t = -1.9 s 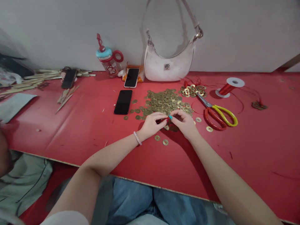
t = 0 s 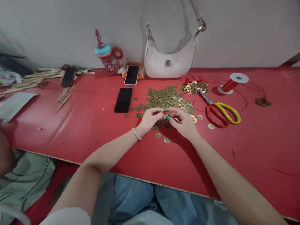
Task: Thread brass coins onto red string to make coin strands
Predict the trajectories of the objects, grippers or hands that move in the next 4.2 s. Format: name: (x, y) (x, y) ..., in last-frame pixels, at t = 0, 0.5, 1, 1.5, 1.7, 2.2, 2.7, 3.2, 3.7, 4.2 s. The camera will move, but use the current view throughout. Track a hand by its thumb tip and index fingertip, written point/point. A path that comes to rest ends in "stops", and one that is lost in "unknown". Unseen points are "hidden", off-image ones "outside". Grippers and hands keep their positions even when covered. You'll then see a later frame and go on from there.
left hand: (165, 112)/(166, 113) (164, 112)/(166, 112) (164, 110)/(165, 111) (163, 110)/(164, 109) (164, 110)/(165, 110) (167, 114)/(170, 113) (168, 116)/(169, 114) (168, 116)/(169, 114) (168, 117)/(170, 114) (169, 118)/(171, 117)
right hand: (169, 118)/(166, 110) (170, 119)/(167, 112) (171, 120)/(167, 112) (172, 120)/(168, 112) (172, 119)/(168, 114) (170, 115)/(168, 113) (171, 114)/(170, 115) (173, 113)/(171, 114) (175, 113)/(173, 112) (177, 111)/(176, 111)

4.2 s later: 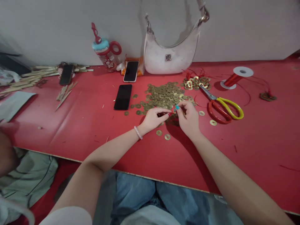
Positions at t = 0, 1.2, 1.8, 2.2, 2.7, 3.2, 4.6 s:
brass coin strand on red string: (176, 112) (175, 113) (173, 114) (175, 114) (167, 113) (165, 115) (190, 96)
left hand: (170, 115)/(172, 113) (169, 113)/(170, 112) (168, 116)/(171, 116) (170, 116)/(173, 115) (167, 108)/(168, 107) (160, 103)/(161, 101) (163, 107)/(165, 101)
right hand: (178, 108)/(177, 108) (171, 112)/(172, 106) (172, 110)/(170, 109) (174, 108)/(173, 110) (169, 113)/(170, 103) (168, 115)/(166, 112) (187, 95)/(186, 91)

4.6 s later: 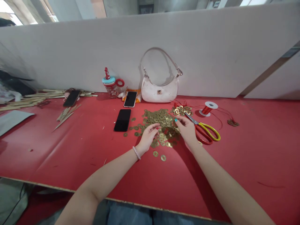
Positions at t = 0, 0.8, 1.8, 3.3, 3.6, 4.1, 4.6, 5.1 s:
red and yellow handled scissors: (202, 129) (202, 129) (202, 129) (229, 147) (222, 145) (219, 144) stops
white spool of red string: (208, 109) (208, 109) (208, 109) (208, 109) (208, 109) (202, 112) (214, 106) (229, 99)
length of red string: hidden hidden hidden (197, 132) (187, 119) (188, 116) (163, 93) (160, 92)
left hand: (159, 130)/(160, 125) (161, 136)/(165, 132) (161, 136)/(166, 133) (184, 127)/(188, 129) (180, 116)/(185, 115) (180, 116)/(186, 112) (154, 94)/(155, 89) (136, 87)/(135, 83)
right hand: (176, 120)/(175, 118) (195, 116)/(196, 115) (191, 126)/(190, 125) (220, 135)/(228, 138) (211, 131)/(218, 134) (202, 110)/(205, 108) unknown

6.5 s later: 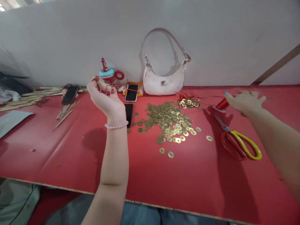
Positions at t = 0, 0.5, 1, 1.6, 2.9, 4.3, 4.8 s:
white spool of red string: (223, 104) (213, 103) (203, 97) (212, 86) (256, 85) hidden hidden
length of red string: (134, 91) (129, 92) (187, 114) (190, 104) (161, 96) (127, 113) (118, 119)
left hand: (92, 76)/(104, 74) (101, 78)/(103, 73) (184, 118)/(185, 106) (188, 109)/(181, 118) (150, 96)/(145, 100) (91, 96)/(92, 104) (79, 98)/(79, 92)
right hand: (224, 94)/(229, 96) (215, 100)/(215, 101) (206, 94)/(201, 90) (215, 85)/(214, 80) (258, 87)/(256, 86) unknown

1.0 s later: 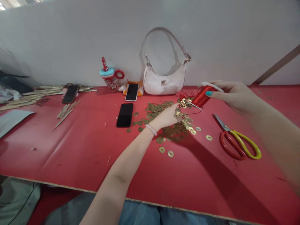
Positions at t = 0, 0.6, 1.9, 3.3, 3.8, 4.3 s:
white spool of red string: (202, 96) (212, 85) (256, 84) hidden hidden (247, 97)
length of red string: (187, 114) (190, 103) (161, 96) (127, 112) (118, 119) (173, 114)
left hand: (183, 118)/(185, 106) (188, 109)/(180, 117) (150, 96)/(145, 100) (91, 95)/(92, 103) (79, 98)/(80, 91) (164, 93)/(169, 97)
right hand: (206, 94)/(201, 90) (215, 84)/(214, 80) (258, 87)/(256, 85) unknown

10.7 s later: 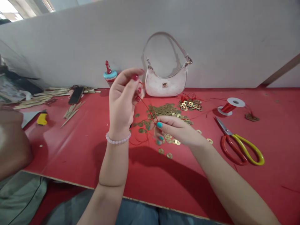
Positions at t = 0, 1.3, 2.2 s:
length of red string: (149, 111) (152, 131) (152, 132)
left hand: (137, 77)/(142, 74) (131, 118)/(130, 115) (127, 117)/(126, 111)
right hand: (156, 124)/(150, 130) (186, 132)/(182, 131) (182, 134)/(181, 136)

